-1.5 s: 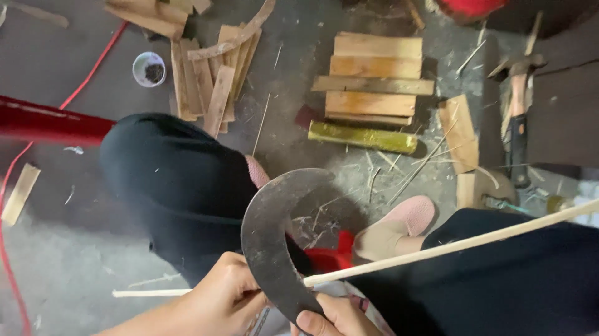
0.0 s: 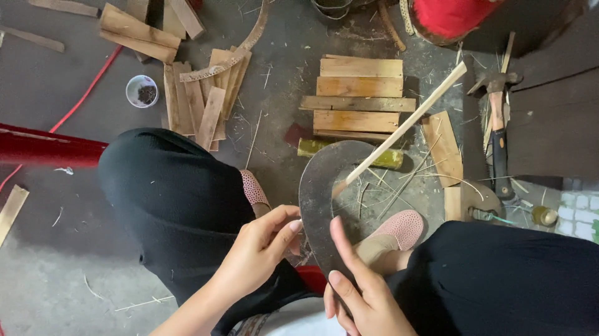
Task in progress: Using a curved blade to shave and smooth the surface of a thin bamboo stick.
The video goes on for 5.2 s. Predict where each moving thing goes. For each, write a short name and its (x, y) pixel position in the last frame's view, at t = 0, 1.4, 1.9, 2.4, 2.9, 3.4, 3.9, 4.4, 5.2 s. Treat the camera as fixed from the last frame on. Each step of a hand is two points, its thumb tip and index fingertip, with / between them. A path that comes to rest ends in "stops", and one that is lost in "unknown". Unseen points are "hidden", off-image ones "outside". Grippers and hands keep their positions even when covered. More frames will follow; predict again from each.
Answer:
curved sickle blade: (320, 233) (306, 237) (304, 235) (301, 239) (306, 237) (268, 263) (261, 282) (419, 230) (314, 236)
thin bamboo stick: (351, 177) (342, 211) (351, 223) (348, 227) (356, 232) (377, 271) (342, 270) (297, 249) (347, 228)
left hand: (298, 227)/(310, 218) (300, 249)/(309, 249) (306, 253)/(309, 263) (304, 258)/(307, 267) (304, 262)/(311, 269) (276, 306)/(269, 313) (259, 322)/(268, 323) (266, 274)/(283, 277) (309, 259)/(322, 264)
right hand: (331, 276)/(333, 220) (323, 288)/(330, 232) (320, 283)/(328, 224) (314, 288)/(320, 228) (323, 286)/(322, 228) (308, 330)/(301, 276) outside/(297, 290) (414, 277)/(410, 234) (330, 287)/(330, 231)

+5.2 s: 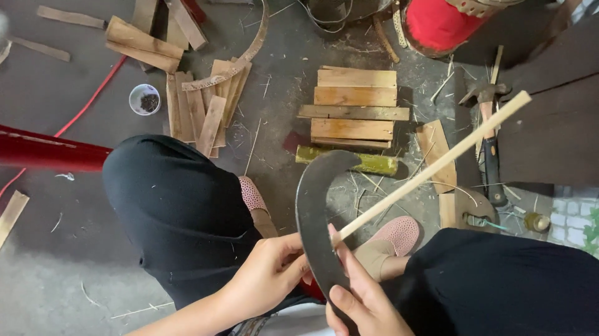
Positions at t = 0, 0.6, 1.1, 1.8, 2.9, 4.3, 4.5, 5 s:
curved sickle blade: (316, 238) (298, 251) (277, 270) (378, 227) (357, 231) (406, 128) (408, 125) (423, 128)
thin bamboo stick: (348, 231) (344, 254) (353, 270) (284, 235) (250, 63) outside outside outside
left hand: (311, 260)/(324, 265) (300, 282)/(302, 289) (278, 314)/(286, 310) (268, 262)/(281, 253) (320, 97)/(319, 92) (392, 65)/(376, 83) (394, 65)/(379, 80) (396, 63)/(382, 76)
right hand: (332, 287)/(331, 233) (323, 299)/(312, 267) (310, 327)/(302, 294) (376, 282)/(362, 242) (360, 269)/(370, 239) (409, 141)/(401, 131) (412, 140)/(406, 128) (420, 138)/(416, 130)

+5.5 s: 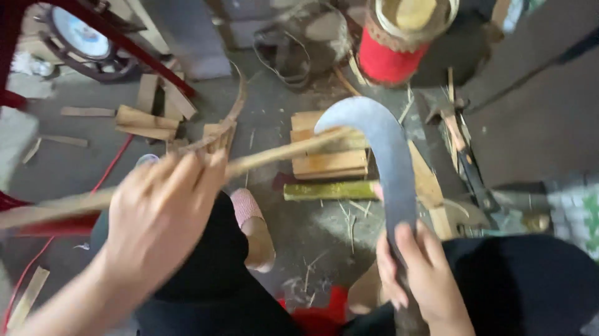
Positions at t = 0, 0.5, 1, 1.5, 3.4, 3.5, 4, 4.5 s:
curved sickle blade: (400, 191) (311, 225) (387, 185) (429, 179) (356, 181) (352, 182) (333, 203) (270, 229)
thin bamboo stick: (178, 179) (248, 299) (334, 244) (328, 213) (268, 229) (265, 240) (285, 230) (290, 224)
left hand: (212, 173)/(219, 146) (242, 309)/(234, 291) (239, 321)/(228, 308) (238, 232)/(232, 232) (275, 255)/(276, 247) (279, 248)/(274, 223) (281, 239)/(284, 241) (269, 252)/(276, 249)
right hand: (398, 225)/(379, 191) (313, 266)/(288, 231) (386, 226)/(364, 228) (435, 214)/(409, 206) (355, 200)/(332, 204) (351, 207)/(328, 212) (349, 222)/(317, 239) (285, 258)/(285, 266)

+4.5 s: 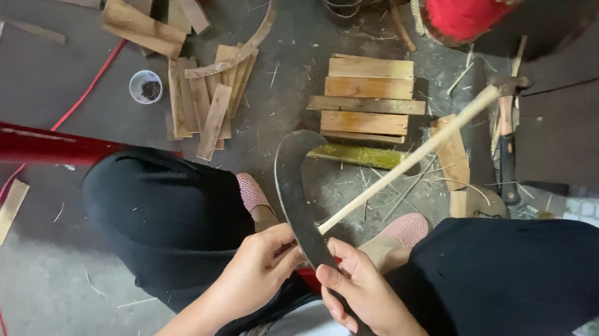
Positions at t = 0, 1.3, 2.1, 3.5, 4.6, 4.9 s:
curved sickle blade: (302, 224) (368, 245) (309, 254) (350, 230) (369, 224) (285, 256)
thin bamboo stick: (329, 224) (263, 265) (342, 253) (292, 255) (285, 252) (317, 256)
left hand: (301, 255)/(310, 252) (247, 284)/(266, 278) (305, 280)/(313, 289) (278, 270)/(294, 262) (271, 263)/(284, 255) (280, 283)/(293, 285)
right hand: (320, 267)/(314, 268) (373, 296)/(361, 309) (311, 318)/(326, 278) (359, 298)/(350, 281) (370, 290)/(361, 282) (298, 312)/(290, 288)

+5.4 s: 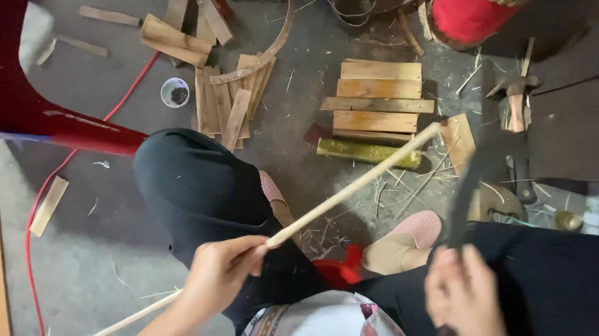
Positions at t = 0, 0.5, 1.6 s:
curved sickle blade: (461, 210) (300, 234) (351, 224)
thin bamboo stick: (273, 242) (328, 229) (301, 222)
left hand: (258, 259)/(268, 253) (293, 255)/(304, 255) (282, 247)/(291, 235)
right hand: (441, 257)/(434, 267) (316, 288)/(311, 271) (352, 282)/(343, 263)

